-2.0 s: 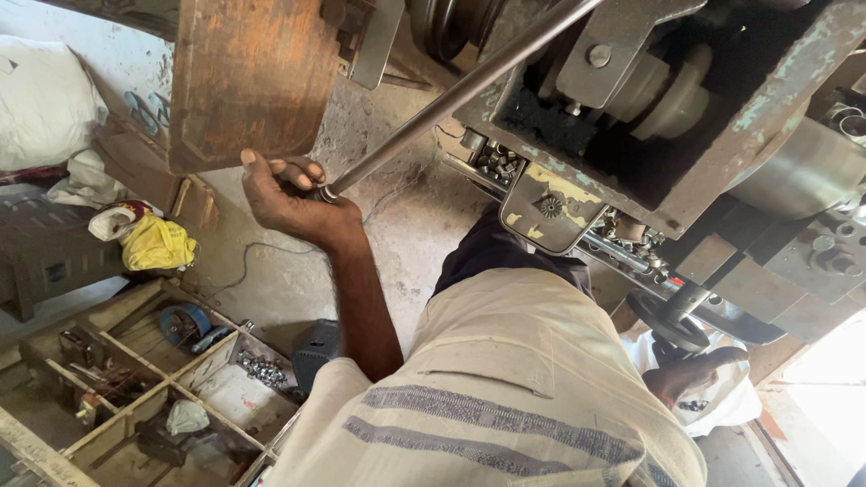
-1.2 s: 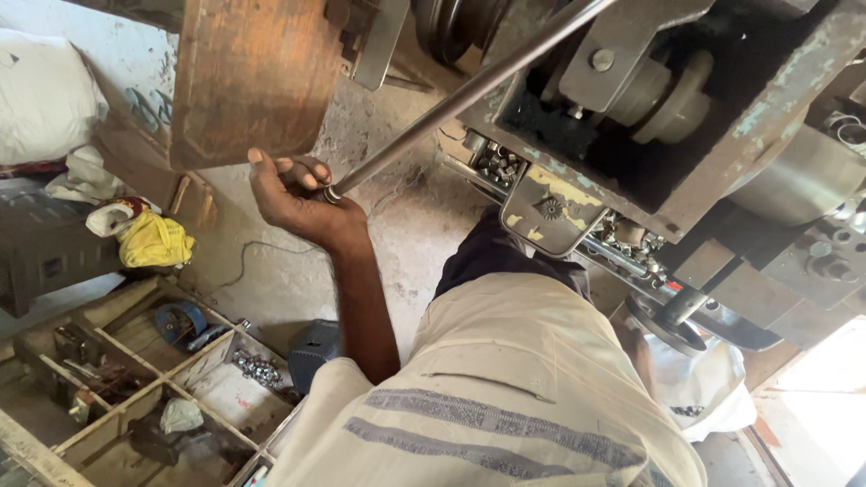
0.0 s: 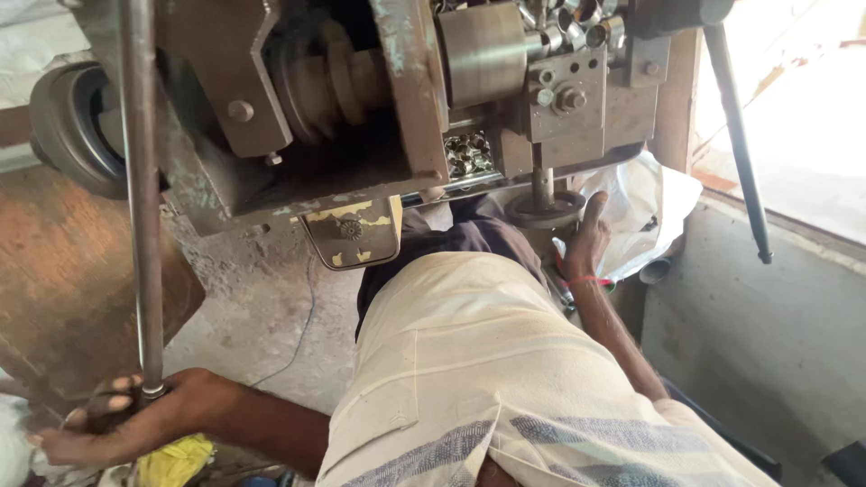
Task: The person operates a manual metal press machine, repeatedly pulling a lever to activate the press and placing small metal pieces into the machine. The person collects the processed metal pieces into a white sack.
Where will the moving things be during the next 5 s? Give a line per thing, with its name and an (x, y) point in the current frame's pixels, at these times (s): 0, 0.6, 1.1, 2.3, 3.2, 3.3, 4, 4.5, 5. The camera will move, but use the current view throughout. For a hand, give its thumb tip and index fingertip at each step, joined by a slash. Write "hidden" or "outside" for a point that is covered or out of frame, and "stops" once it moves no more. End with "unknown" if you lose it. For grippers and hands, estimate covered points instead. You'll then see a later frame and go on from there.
long steel lever: (143, 196) (126, 206) (140, 200) (132, 190) (139, 182) (153, 181) stops
round metal handwheel: (544, 208) (546, 194) (555, 181) (559, 187) (564, 186) (566, 186) stops
left hand: (55, 449)/(95, 410) (74, 457)/(119, 431) (114, 441)/(152, 419) (81, 433)/(128, 413) (94, 422)/(126, 398) (105, 418)/(136, 395) (86, 414)/(131, 397) (89, 412)/(128, 394) (95, 408)/(130, 390)
right hand: (609, 195)/(568, 202) (508, 207)/(509, 203) (541, 208)/(536, 193) (620, 164)/(578, 188) (543, 213)/(537, 226) (558, 207)/(547, 197) (539, 212)/(537, 211) (639, 161)/(593, 194) (537, 201)/(540, 199)

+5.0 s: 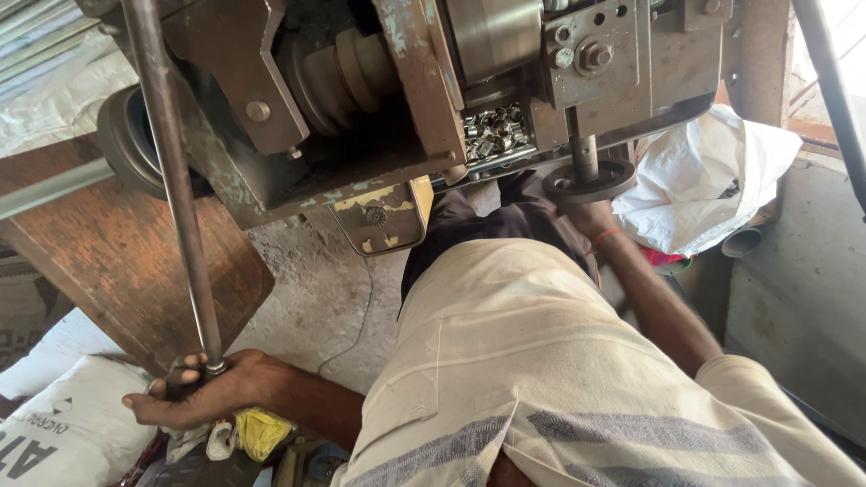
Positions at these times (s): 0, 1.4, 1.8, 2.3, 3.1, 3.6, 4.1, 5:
right hand: (553, 197)/(556, 195) (654, 178)/(614, 184) (660, 168)/(618, 196) (614, 204)/(600, 200) (599, 182)/(591, 180) (661, 168)/(614, 183) (568, 197)/(567, 218) (559, 212)/(551, 213)

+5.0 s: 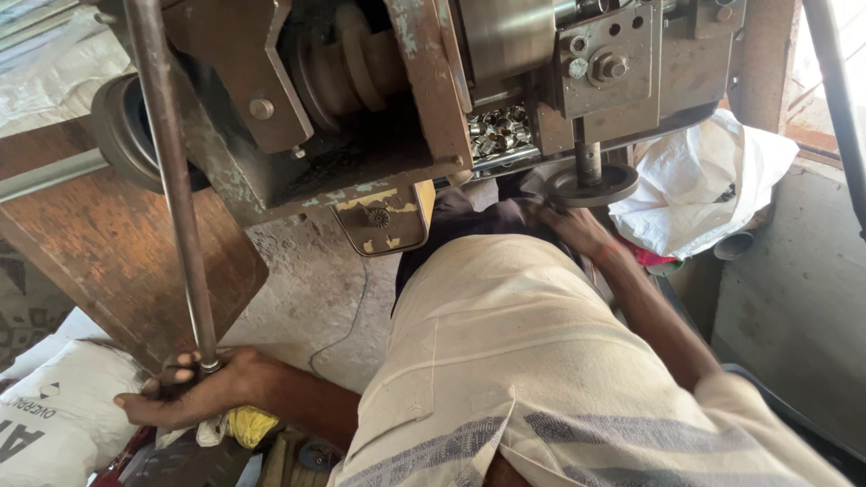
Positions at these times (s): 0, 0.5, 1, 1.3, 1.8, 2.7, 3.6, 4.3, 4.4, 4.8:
right hand: (560, 210)/(551, 212) (602, 191)/(585, 214) (676, 163)/(622, 190) (547, 202)/(546, 208) (563, 206)/(557, 211) (628, 186)/(597, 192) (589, 190)/(582, 191) (565, 213)/(560, 210) (584, 207)/(574, 200) (587, 197)/(570, 213)

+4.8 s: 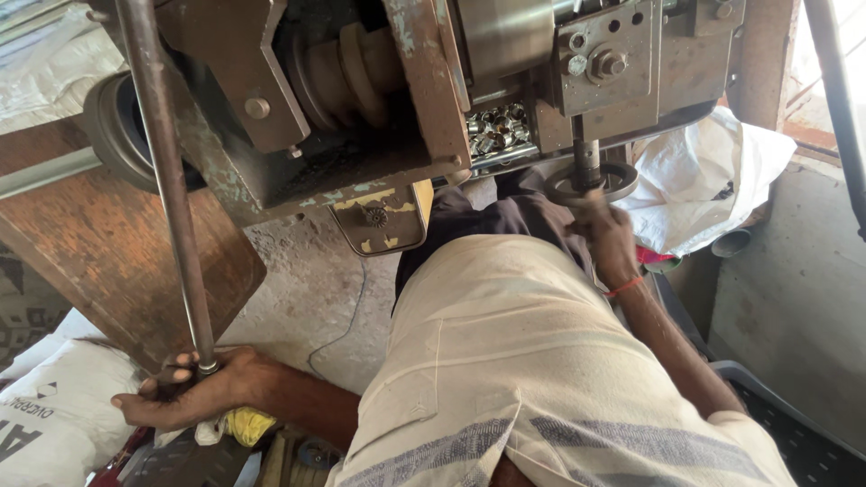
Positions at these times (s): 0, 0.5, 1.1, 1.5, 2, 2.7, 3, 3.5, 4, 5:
right hand: (587, 195)/(569, 211) (673, 159)/(620, 183) (608, 197)/(597, 198) (577, 196)/(577, 182) (567, 204)/(566, 187) (673, 160)/(626, 198) (549, 200)/(552, 212) (569, 210)/(563, 204) (592, 198)/(584, 183) (631, 176)/(602, 201)

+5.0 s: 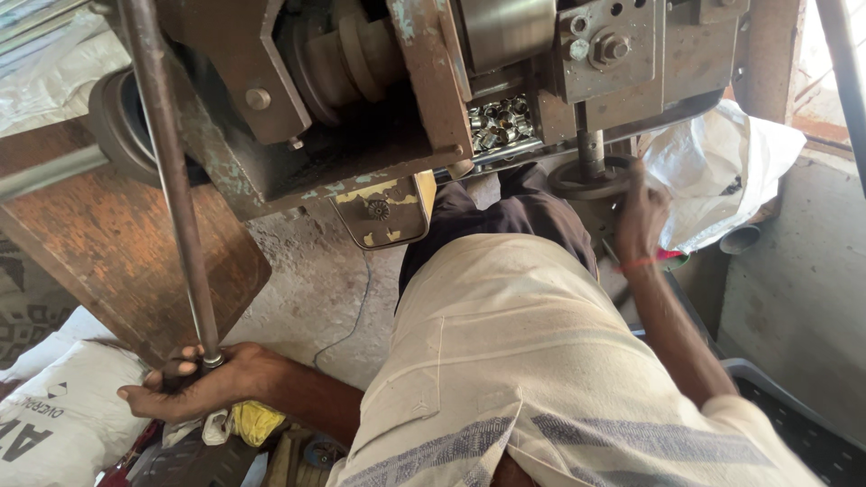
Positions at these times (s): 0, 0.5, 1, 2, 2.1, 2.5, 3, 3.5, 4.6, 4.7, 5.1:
right hand: (637, 170)/(607, 197) (589, 203)/(569, 209) (563, 205)/(562, 206) (672, 152)/(624, 185) (669, 157)/(627, 189) (593, 182)/(590, 179) (577, 196)/(577, 186) (571, 195)/(566, 186) (585, 184)/(579, 185) (617, 183)/(604, 176) (589, 180)/(591, 178)

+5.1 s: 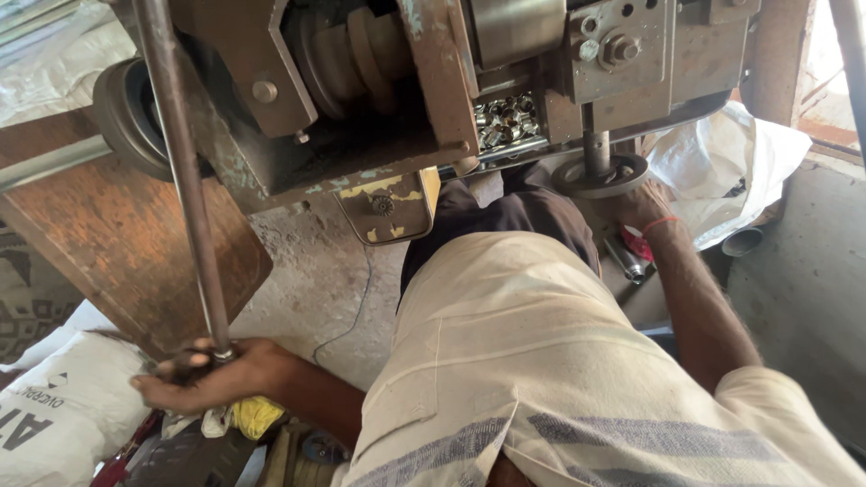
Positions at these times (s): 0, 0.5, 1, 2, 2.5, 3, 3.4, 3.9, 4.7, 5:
right hand: (592, 182)/(594, 181) (576, 194)/(580, 181) (671, 158)/(618, 174) (574, 209)/(571, 200) (603, 196)/(593, 189) (671, 165)/(626, 179) (687, 158)/(637, 193) (618, 181)/(608, 174) (610, 191)/(602, 180) (593, 184)/(579, 202)

